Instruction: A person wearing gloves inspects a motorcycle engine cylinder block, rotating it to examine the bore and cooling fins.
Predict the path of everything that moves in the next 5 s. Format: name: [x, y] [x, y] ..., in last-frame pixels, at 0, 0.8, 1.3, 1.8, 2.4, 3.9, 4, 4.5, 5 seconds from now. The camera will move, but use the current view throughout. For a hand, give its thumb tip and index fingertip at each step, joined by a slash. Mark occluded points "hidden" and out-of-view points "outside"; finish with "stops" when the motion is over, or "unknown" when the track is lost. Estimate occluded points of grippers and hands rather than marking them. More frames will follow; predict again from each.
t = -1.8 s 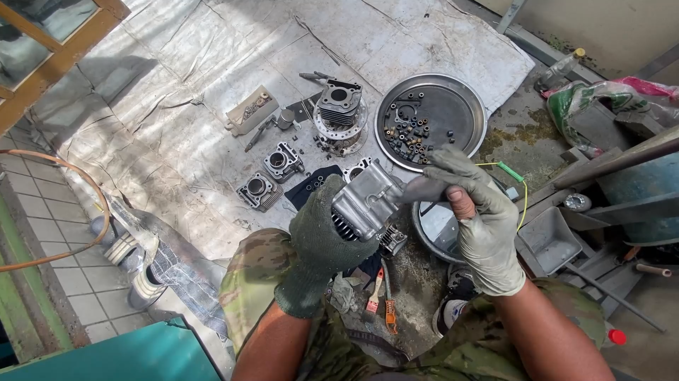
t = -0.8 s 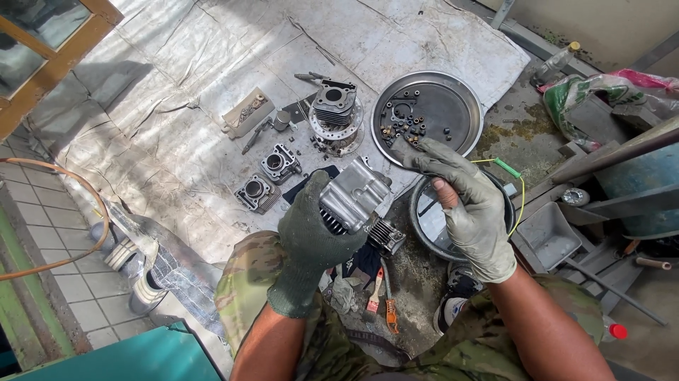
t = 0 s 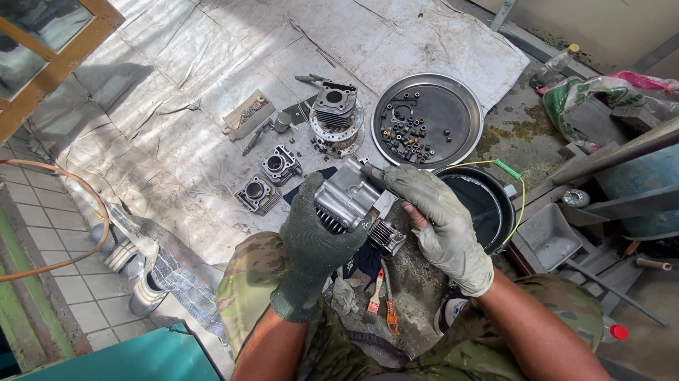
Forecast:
silver finned engine cylinder block: [346, 198] [353, 208] [376, 220] [376, 216] [303, 243] [275, 281] [275, 282] [264, 290] [235, 297]
small gray piece of sandpaper: [373, 175] [353, 174] [378, 184] [426, 165] [371, 201] [314, 218] [298, 231] [272, 240] [248, 260]
left hand: [380, 227]/[344, 187] [390, 233]/[351, 189] [387, 226]/[355, 196] [367, 231]/[329, 184] [275, 238]/[259, 197] [265, 253]/[228, 231] [270, 255]/[231, 237] [270, 270]/[227, 235] [260, 313]/[237, 256]
right hand: [395, 204]/[381, 181] [372, 234]/[358, 189] [385, 212]/[386, 193] [444, 168]/[434, 173] [396, 181]/[378, 183] [326, 226]/[320, 211] [297, 249]/[286, 231] [292, 269]/[276, 235] [272, 294]/[251, 266]

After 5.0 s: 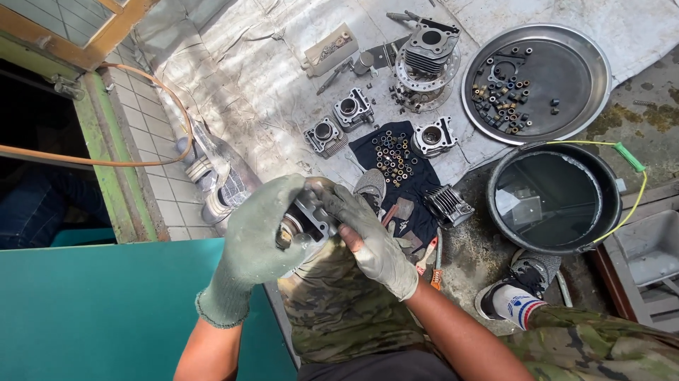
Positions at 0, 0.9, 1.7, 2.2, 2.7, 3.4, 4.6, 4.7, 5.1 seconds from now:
silver finned engine cylinder block: [304, 220] [294, 224] [313, 225] [305, 219] [314, 226] [318, 233] [296, 241] stops
small gray piece of sandpaper: [319, 190] [323, 223] [361, 190] [327, 187] [335, 191] [335, 196] [357, 206] [339, 209] [318, 221]
left hand: [324, 241]/[313, 182] [317, 237]/[294, 185] [334, 242]/[325, 185] [330, 223]/[303, 174] [338, 236]/[325, 182] [340, 247]/[336, 194] [350, 287]/[323, 226] [358, 280]/[330, 218] [326, 259]/[293, 198]
right hand: [337, 228]/[320, 197] [329, 240]/[321, 231] [380, 189]/[367, 179] [332, 223]/[317, 188] [353, 209]/[334, 199] [343, 220]/[340, 200] [374, 233]/[360, 219] [341, 241]/[327, 220] [310, 282]/[310, 228]

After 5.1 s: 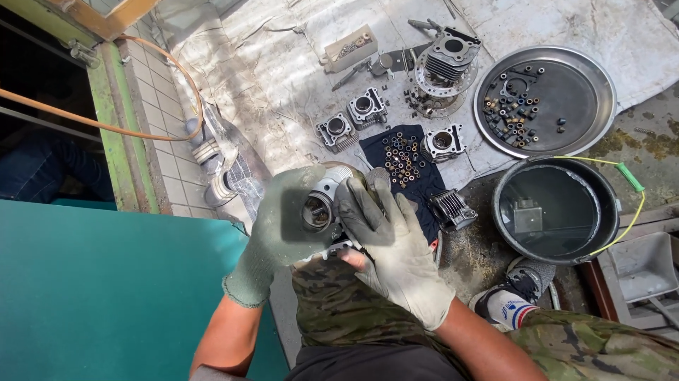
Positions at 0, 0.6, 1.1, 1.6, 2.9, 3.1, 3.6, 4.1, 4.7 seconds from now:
small gray piece of sandpaper: [346, 198] [365, 183] [336, 170] [313, 168] [349, 176] [323, 170] [352, 194] [333, 184] [348, 192]
left hand: [354, 233]/[328, 170] [348, 234]/[315, 172] [347, 249]/[314, 188] [332, 223]/[318, 184] [361, 225]/[337, 178] [359, 226]/[332, 177] [377, 262]/[344, 208] [372, 236]/[334, 182] [368, 248]/[332, 189]
right hand: [332, 256]/[337, 204] [371, 208]/[364, 194] [334, 253]/[334, 179] [320, 227]/[315, 174] [329, 247]/[336, 188] [320, 208]/[318, 167] [352, 230]/[347, 202] [338, 242]/[330, 199] [362, 252]/[351, 211]

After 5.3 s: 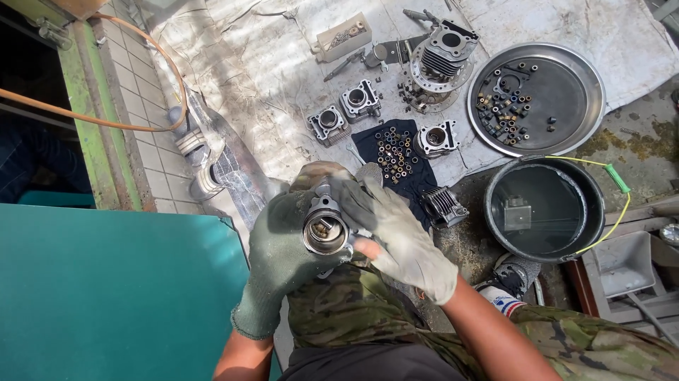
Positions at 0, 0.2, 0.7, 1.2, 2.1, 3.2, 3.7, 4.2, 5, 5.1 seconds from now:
silver finned engine cylinder block: [328, 225] [330, 223] [332, 221] [325, 220] [305, 200] [316, 208] [311, 201] [306, 198] [313, 202] [315, 203]
small gray piece of sandpaper: [342, 185] [311, 164] [328, 167] [333, 164] [332, 188] [351, 196] [349, 180] [355, 221] [363, 215] [361, 196]
left hand: [353, 231]/[320, 183] [356, 228]/[323, 181] [350, 220]/[315, 172] [319, 238]/[278, 189] [326, 230]/[265, 183] [348, 203]/[328, 155] [335, 177]/[305, 157] [304, 158]/[270, 164] [309, 172]/[264, 163] [312, 172]/[267, 161]
right hand: [352, 245]/[335, 203] [333, 215]/[321, 182] [325, 249]/[331, 184] [324, 265]/[328, 181] [329, 247]/[331, 224] [380, 217]/[374, 210] [332, 223]/[345, 202] [360, 235]/[347, 232] [373, 214]/[367, 214] [357, 214]/[355, 209]

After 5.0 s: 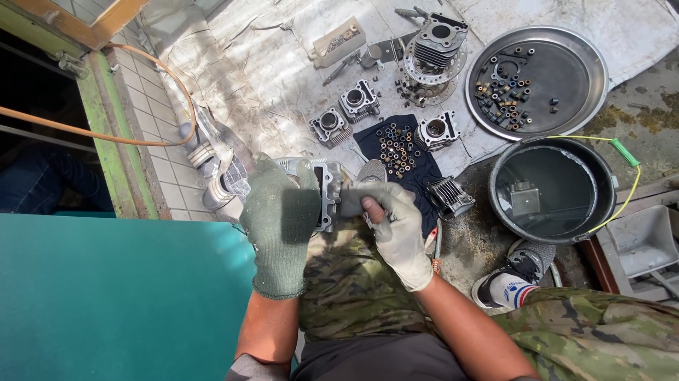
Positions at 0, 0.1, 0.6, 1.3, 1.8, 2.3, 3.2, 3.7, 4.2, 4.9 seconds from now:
silver finned engine cylinder block: [309, 194] [311, 194] [310, 197] [308, 197] [319, 200] [316, 208] [320, 205] [332, 211] [366, 208] [479, 157]
small gray piece of sandpaper: [355, 201] [352, 183] [356, 180] [343, 173] [365, 170] [318, 161] [328, 168] hidden hidden hidden
left hand: [303, 166]/[260, 160] [306, 165]/[263, 159] [311, 169]/[272, 159] [299, 178]/[277, 159] [321, 198]/[300, 164] [322, 203]/[306, 173] [323, 196]/[299, 157] [288, 216]/[283, 170] [249, 189]/[285, 145] [250, 60]/outside
right hand: [364, 199]/[359, 199] [350, 200]/[347, 195] [370, 171]/[357, 172] [348, 190]/[341, 190] [361, 171]/[353, 174] [340, 202]/[328, 186] [326, 219]/[325, 181] [340, 205]/[342, 172] [362, 213]/[381, 172] [530, 154]/[505, 135]

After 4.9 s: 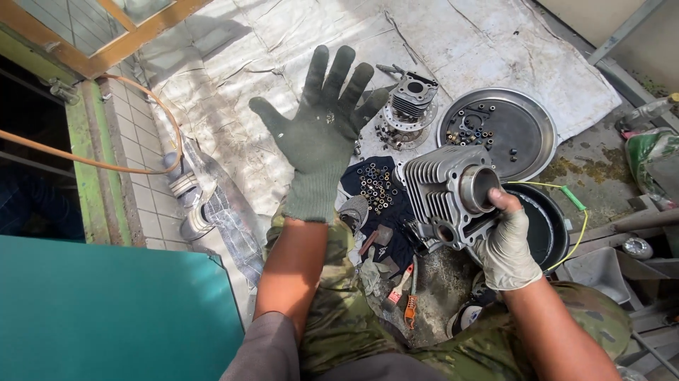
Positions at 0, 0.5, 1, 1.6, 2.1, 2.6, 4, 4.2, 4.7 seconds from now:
silver finned engine cylinder block: [448, 197] [476, 177] [480, 174] [469, 173] [470, 177] [473, 178] [427, 151] [420, 141] [433, 142]
small gray piece of sandpaper: hidden hidden hidden hidden hidden hidden [468, 140] [505, 131] [459, 141]
left hand: [250, 104]/[324, 54] [384, 72]/[381, 51] [426, 109]/[386, 45] [302, 65]/[379, 30] [414, 92]/[364, 35] [406, 118]/[412, 80] [436, 152]/[408, 115] [433, 153]/[395, 106] [453, 169]/[414, 106]
right hand: [489, 196]/[469, 179] [512, 179]/[504, 173] [514, 176]/[502, 163] [501, 173]/[492, 161] [502, 178]/[496, 168] [503, 176]/[496, 166] [472, 149]/[472, 133] [505, 142]/[508, 131] [454, 171]/[446, 165]

